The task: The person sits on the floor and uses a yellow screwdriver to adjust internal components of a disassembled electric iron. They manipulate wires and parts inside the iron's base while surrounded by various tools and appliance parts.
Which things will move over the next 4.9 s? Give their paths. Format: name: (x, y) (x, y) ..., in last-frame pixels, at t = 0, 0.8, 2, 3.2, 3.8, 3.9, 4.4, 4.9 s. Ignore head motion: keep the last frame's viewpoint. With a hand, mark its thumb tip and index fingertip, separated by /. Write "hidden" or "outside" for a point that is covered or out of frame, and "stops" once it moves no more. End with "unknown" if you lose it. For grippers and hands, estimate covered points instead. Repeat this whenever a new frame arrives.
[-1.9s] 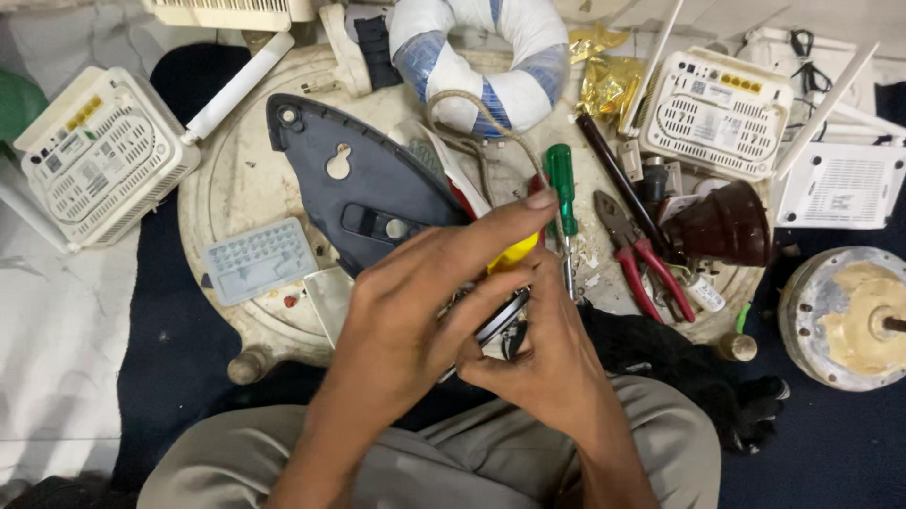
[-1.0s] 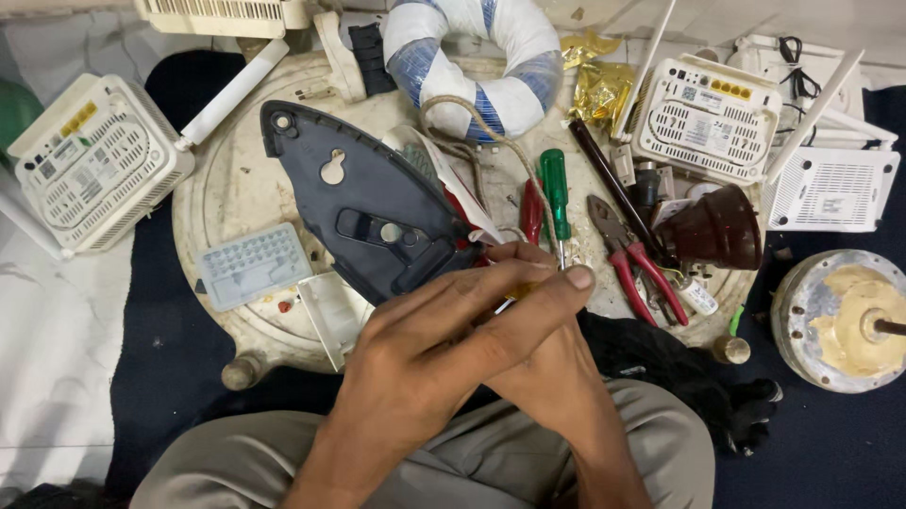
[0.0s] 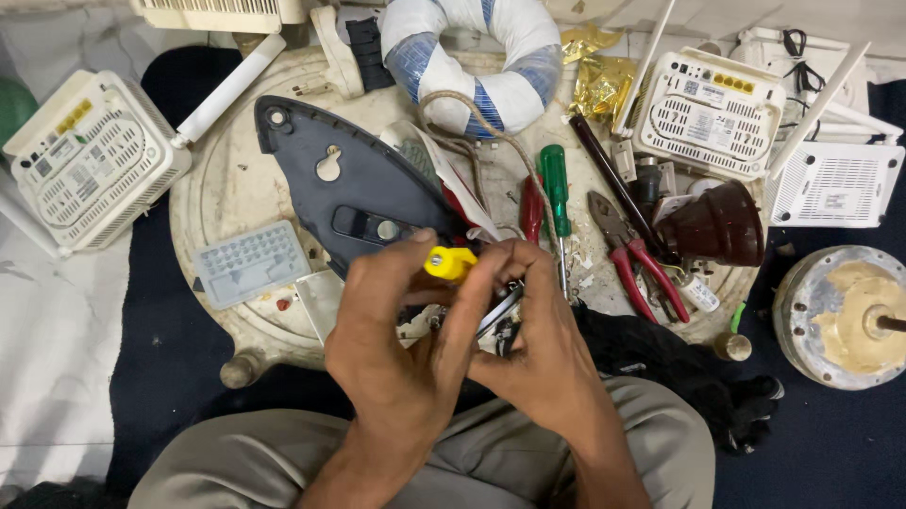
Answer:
yellow screwdriver: (453, 266) (389, 236) (398, 226) (496, 278) (513, 288) (520, 288) (553, 285) (547, 281)
metal iron base with wired components: (484, 320) (477, 322) (472, 324) (502, 313) (506, 323) (497, 321) (510, 321) (510, 329)
left hand: (483, 273)/(419, 240) (386, 214)/(310, 183) (381, 218)/(315, 157) (504, 284)/(498, 229) (513, 294)/(515, 241) (515, 305)/(527, 253) (516, 321)/(543, 251) (527, 301)/(523, 251)
right hand: (456, 343)/(502, 245) (457, 334)/(498, 247) (456, 337)/(486, 252) (458, 334)/(498, 237) (458, 332)/(502, 240) (456, 333)/(502, 240) (463, 333)/(491, 303) (463, 333)/(492, 296)

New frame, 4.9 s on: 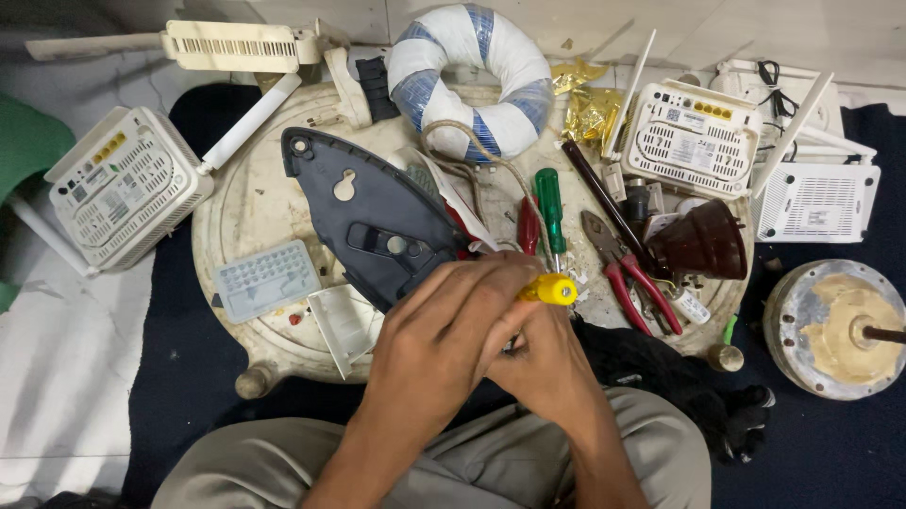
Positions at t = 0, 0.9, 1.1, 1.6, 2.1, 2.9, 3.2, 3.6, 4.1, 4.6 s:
yellow screwdriver: (541, 291) (551, 296) (544, 290) (535, 289) (530, 276) (540, 277) (537, 278) (515, 257) (525, 270) (526, 274)
left hand: (524, 310)/(518, 264) (519, 323)/(535, 271) (524, 306)/(522, 262) (498, 314)/(526, 259) (512, 297)/(513, 256) (513, 298)/(517, 253) (514, 298)/(511, 255) (500, 286)/(503, 243) (504, 292)/(503, 254) (508, 297)/(523, 253)
right hand: (467, 347)/(494, 311) (473, 335)/(487, 294) (477, 337)/(488, 274) (474, 343)/(495, 276) (476, 331)/(505, 265) (476, 331)/(508, 272) (471, 332)/(500, 264) (473, 336)/(506, 248) (470, 333)/(502, 261) (471, 336)/(500, 262)

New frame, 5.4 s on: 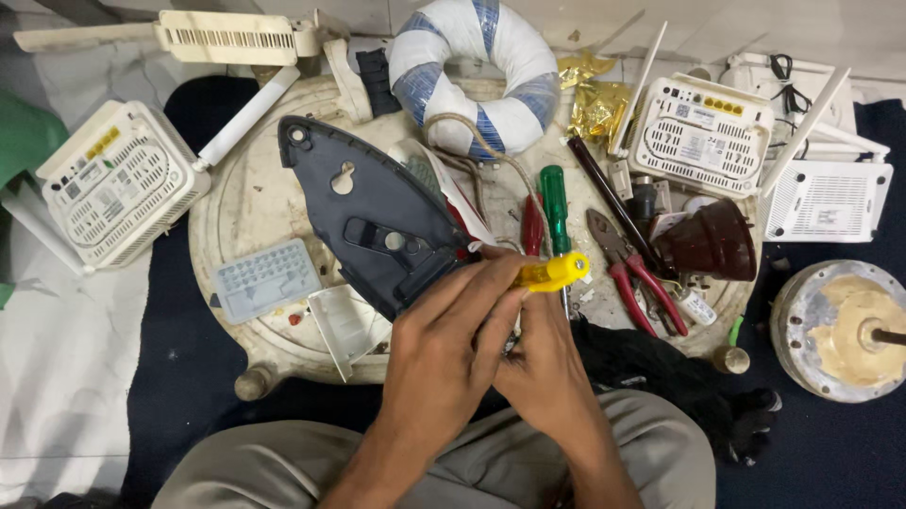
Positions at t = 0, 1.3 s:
yellow screwdriver: (541, 276) (508, 257)
left hand: (516, 295)/(517, 258) (503, 289)/(505, 240)

